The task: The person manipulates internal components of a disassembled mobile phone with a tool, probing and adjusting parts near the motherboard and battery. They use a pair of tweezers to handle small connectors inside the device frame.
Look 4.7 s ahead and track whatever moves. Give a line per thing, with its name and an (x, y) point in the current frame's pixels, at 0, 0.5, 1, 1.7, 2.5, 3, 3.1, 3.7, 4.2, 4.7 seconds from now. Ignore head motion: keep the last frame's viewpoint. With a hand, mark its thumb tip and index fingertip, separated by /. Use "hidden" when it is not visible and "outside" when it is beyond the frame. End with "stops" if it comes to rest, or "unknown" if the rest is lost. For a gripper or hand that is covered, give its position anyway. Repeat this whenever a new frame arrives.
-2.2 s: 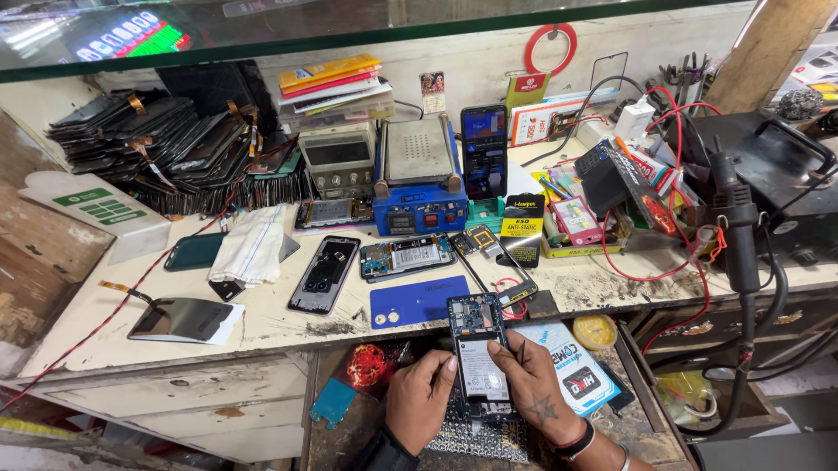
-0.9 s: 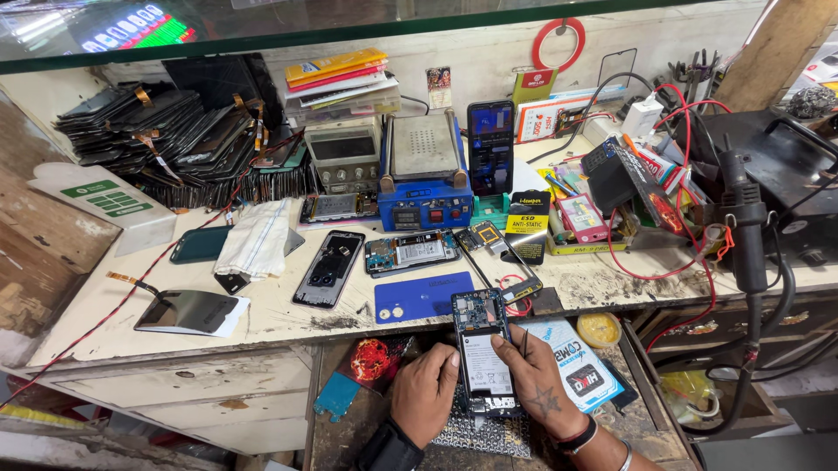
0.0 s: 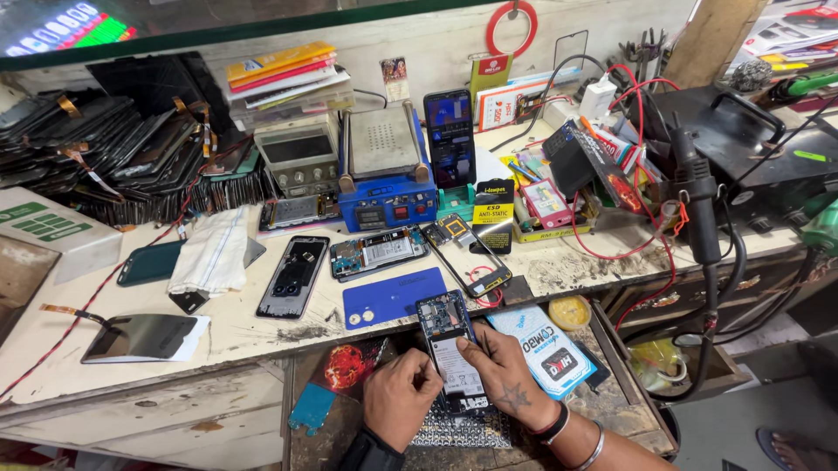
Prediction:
opened phone with exposed motherboard and white battery: (453, 353) (452, 356) (450, 351) (458, 349) (456, 352) (452, 354) (449, 356) (454, 350) (447, 347) (439, 343)
metal tweezers: (486, 344) (491, 347) (496, 346) (505, 341) (499, 343) (558, 146) (545, 129) (495, 99) (516, 131) (489, 339)
left hand: (437, 368)/(422, 372) (429, 369)/(419, 370) (430, 373)/(415, 373) (437, 365)/(428, 364) (434, 367)/(445, 369) (419, 358)/(438, 366) (419, 357)/(436, 368) (424, 350)/(437, 361) (417, 347)/(433, 360) (407, 348)/(427, 354)
right hand: (459, 342)/(454, 347) (462, 345)/(450, 339) (463, 345)/(450, 340) (471, 341)/(455, 336) (480, 335)/(470, 336) (520, 153)/(520, 164) (513, 132)/(513, 141) (463, 114)/(464, 115) (482, 144)/(478, 154) (460, 348)/(450, 346)

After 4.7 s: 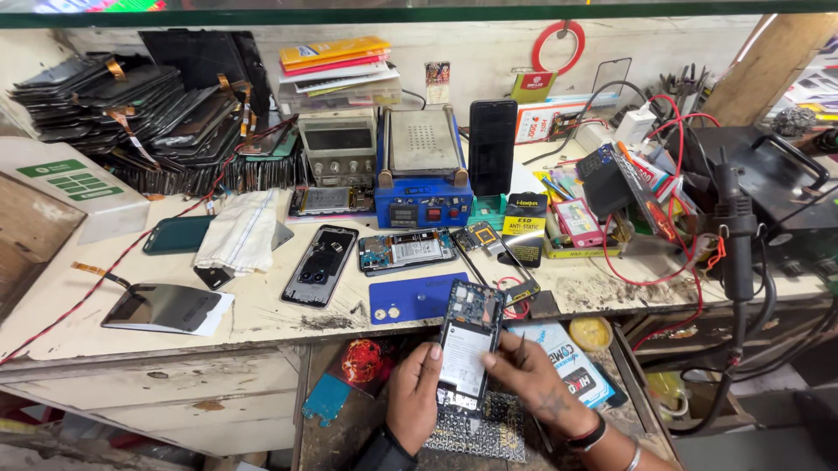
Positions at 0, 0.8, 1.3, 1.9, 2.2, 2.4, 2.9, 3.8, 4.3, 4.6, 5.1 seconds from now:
opened phone with exposed motherboard and white battery: (467, 347) (486, 348) (489, 355) (488, 355) (484, 355) (484, 357) (487, 356) stops
left hand: (438, 348)/(456, 357) (465, 367)/(466, 366) (465, 371)/(458, 378) (465, 380)/(455, 384) (464, 380)/(453, 388) (465, 381)/(453, 390) (467, 379)/(455, 386) (470, 370)/(465, 375) (472, 374)/(462, 377) (473, 383)/(461, 387) (471, 372)/(462, 376)
right hand: (489, 354)/(477, 351) (500, 347)/(502, 363) (502, 347)/(508, 366) (499, 349)/(495, 360) (496, 352)/(496, 364) (495, 352)/(499, 366) (500, 351)/(502, 366) (503, 348)/(502, 361) (499, 343)/(506, 357) (501, 350)/(495, 353) (504, 348)/(494, 355)

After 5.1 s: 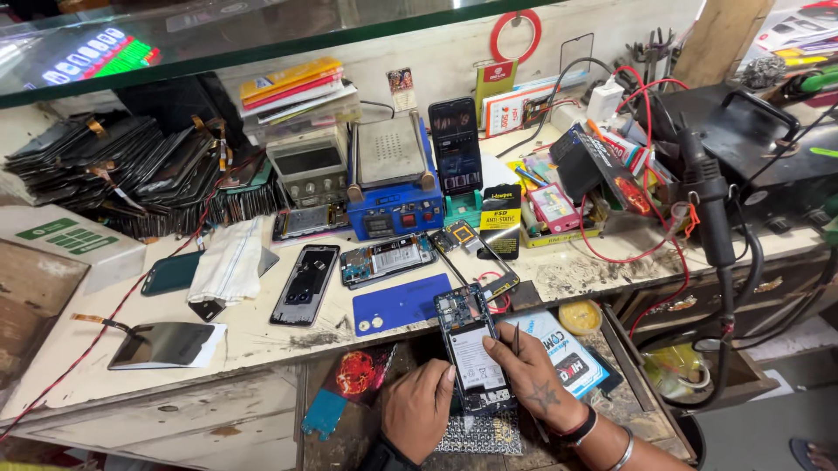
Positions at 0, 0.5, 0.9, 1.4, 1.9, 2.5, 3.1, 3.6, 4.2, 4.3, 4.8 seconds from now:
left hand: (452, 368)/(445, 373) (450, 368)/(443, 368) (453, 374)/(442, 376) (451, 368)/(442, 371) (448, 367)/(439, 362) (443, 370)/(443, 360) (445, 368)/(442, 351) (437, 371)/(438, 360) (440, 374)/(438, 356) stops
right hand: (486, 341)/(478, 348) (483, 340)/(477, 350) (481, 343)/(472, 348) (484, 343)/(475, 349) (484, 339)/(481, 352) (482, 342)/(466, 342) (483, 338)/(465, 334) (483, 350)/(467, 344) stops

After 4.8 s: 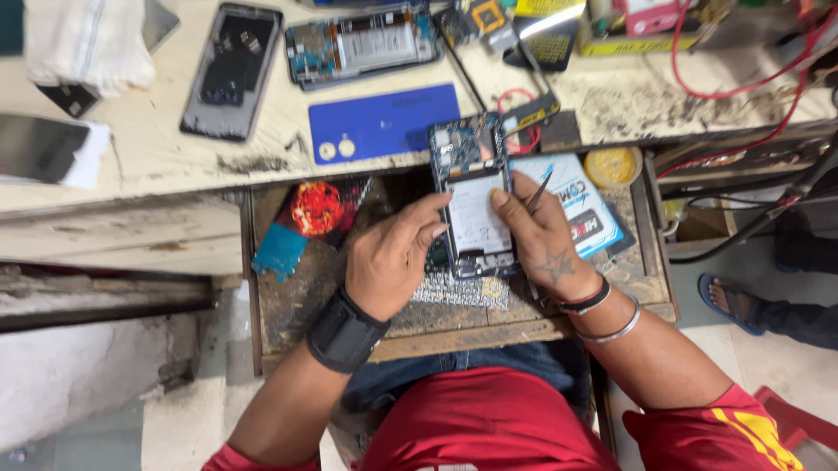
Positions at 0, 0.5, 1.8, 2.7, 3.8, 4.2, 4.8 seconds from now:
left hand: (438, 223)/(444, 195) (437, 229)/(448, 202) (442, 228)/(436, 194) (441, 228)/(438, 194) (436, 231)/(422, 200) (452, 227)/(435, 216) (442, 234)/(434, 232)

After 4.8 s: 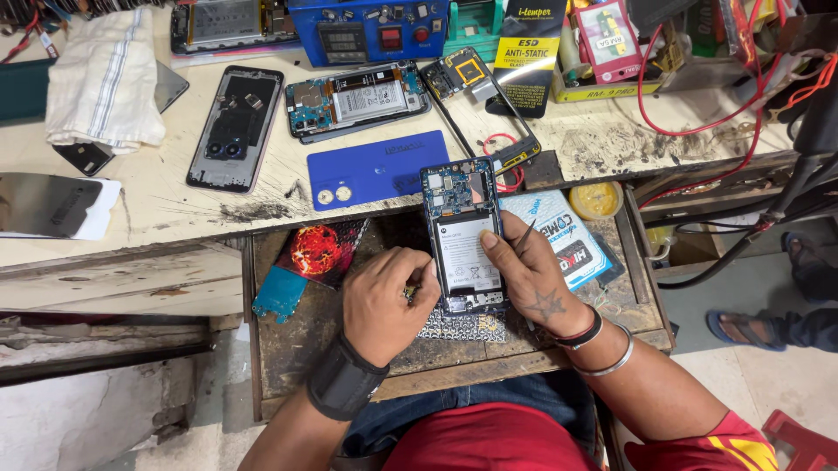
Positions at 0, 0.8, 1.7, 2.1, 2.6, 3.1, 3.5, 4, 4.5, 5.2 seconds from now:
metal tweezers: (524, 237) (527, 238) (505, 261) (509, 254) (516, 251) (514, 251) (507, 256) (536, 240) (531, 244) (525, 245)
left hand: (433, 270)/(425, 268) (440, 262)/(430, 265) (437, 277)/(419, 283) (427, 269)/(416, 272) (440, 258)/(430, 256) (433, 264)/(426, 264) (430, 270)/(422, 269) (430, 263)/(418, 254) (428, 255)/(420, 249) (423, 255)/(418, 254)
right hand: (484, 237)/(467, 228) (486, 239)/(469, 230) (473, 250)/(490, 261) (478, 246)/(484, 253) (482, 243)/(468, 228) (481, 243)/(480, 242) (477, 247)/(488, 253) (492, 238)/(478, 232) (486, 243)/(474, 240) (483, 247)/(468, 239)

